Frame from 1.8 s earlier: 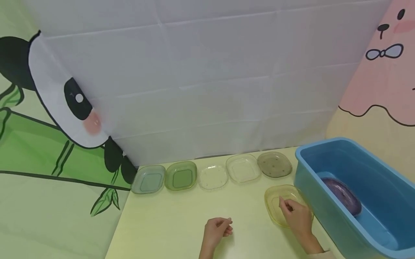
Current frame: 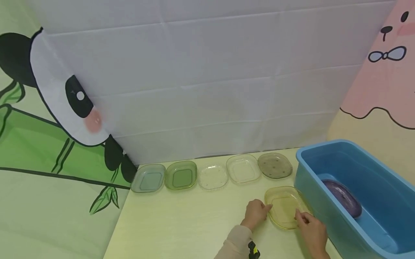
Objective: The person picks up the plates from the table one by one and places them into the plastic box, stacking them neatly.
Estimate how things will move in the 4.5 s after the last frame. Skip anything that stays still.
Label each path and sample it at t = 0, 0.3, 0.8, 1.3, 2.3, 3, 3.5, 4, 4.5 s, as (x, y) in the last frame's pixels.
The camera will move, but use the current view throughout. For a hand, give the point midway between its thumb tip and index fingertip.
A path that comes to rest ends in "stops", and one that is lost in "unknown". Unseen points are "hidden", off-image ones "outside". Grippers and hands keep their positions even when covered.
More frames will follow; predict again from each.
yellow translucent square plate: (286, 207) (286, 207) (284, 208) (273, 210) (235, 205) (236, 208) (238, 211) stops
left hand: (262, 210) (264, 214) (261, 215) (248, 216) (210, 214) (210, 216) (212, 220) stops
right hand: (289, 213) (289, 214) (289, 214) (288, 214) (269, 213) (260, 208) (255, 209) (255, 213) (257, 212)

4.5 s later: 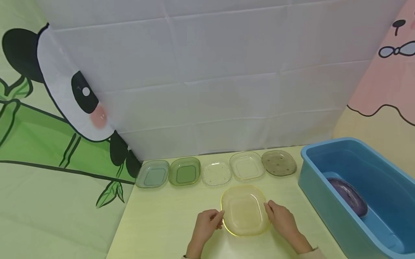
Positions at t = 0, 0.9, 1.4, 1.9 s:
yellow translucent square plate: (245, 210) (270, 186) (303, 175) (350, 164)
right hand: (261, 209) (288, 186) (327, 179) (374, 160)

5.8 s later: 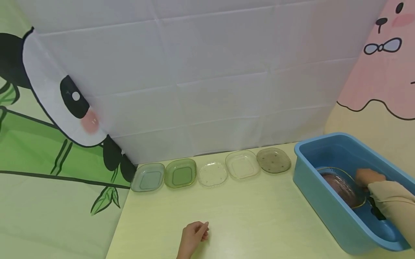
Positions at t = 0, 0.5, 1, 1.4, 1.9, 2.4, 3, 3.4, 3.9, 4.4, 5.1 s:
left hand: (204, 226) (203, 226) (201, 226) (204, 226) (205, 228) (201, 228) (194, 232) (194, 230) (194, 229) (177, 212) (140, 192)

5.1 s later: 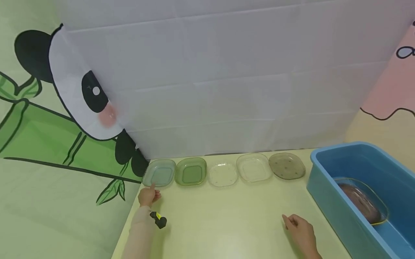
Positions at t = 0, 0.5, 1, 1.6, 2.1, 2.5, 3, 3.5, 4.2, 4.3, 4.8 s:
pale blue translucent square plate: (159, 173) (159, 173) (159, 173) (156, 171) (160, 173) (175, 177) (205, 188) (234, 198) (249, 205) stops
left hand: (151, 187) (154, 187) (157, 187) (152, 186) (151, 191) (160, 195) (184, 202) (209, 210) (222, 215) stops
right hand: (277, 219) (283, 221) (285, 223) (285, 223) (284, 223) (281, 220) (280, 220) (280, 217) (277, 213) (276, 213) (271, 207)

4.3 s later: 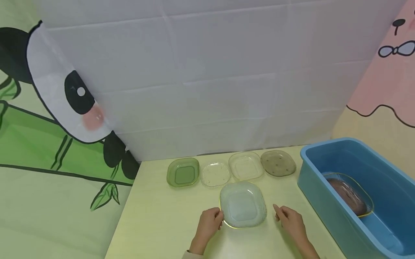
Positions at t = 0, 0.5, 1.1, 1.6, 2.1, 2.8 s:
pale blue translucent square plate: (243, 204) (243, 205) (245, 205) (245, 206) (246, 205) (259, 184)
right hand: (269, 210) (264, 204) (260, 207) (260, 210) (261, 208) (278, 190)

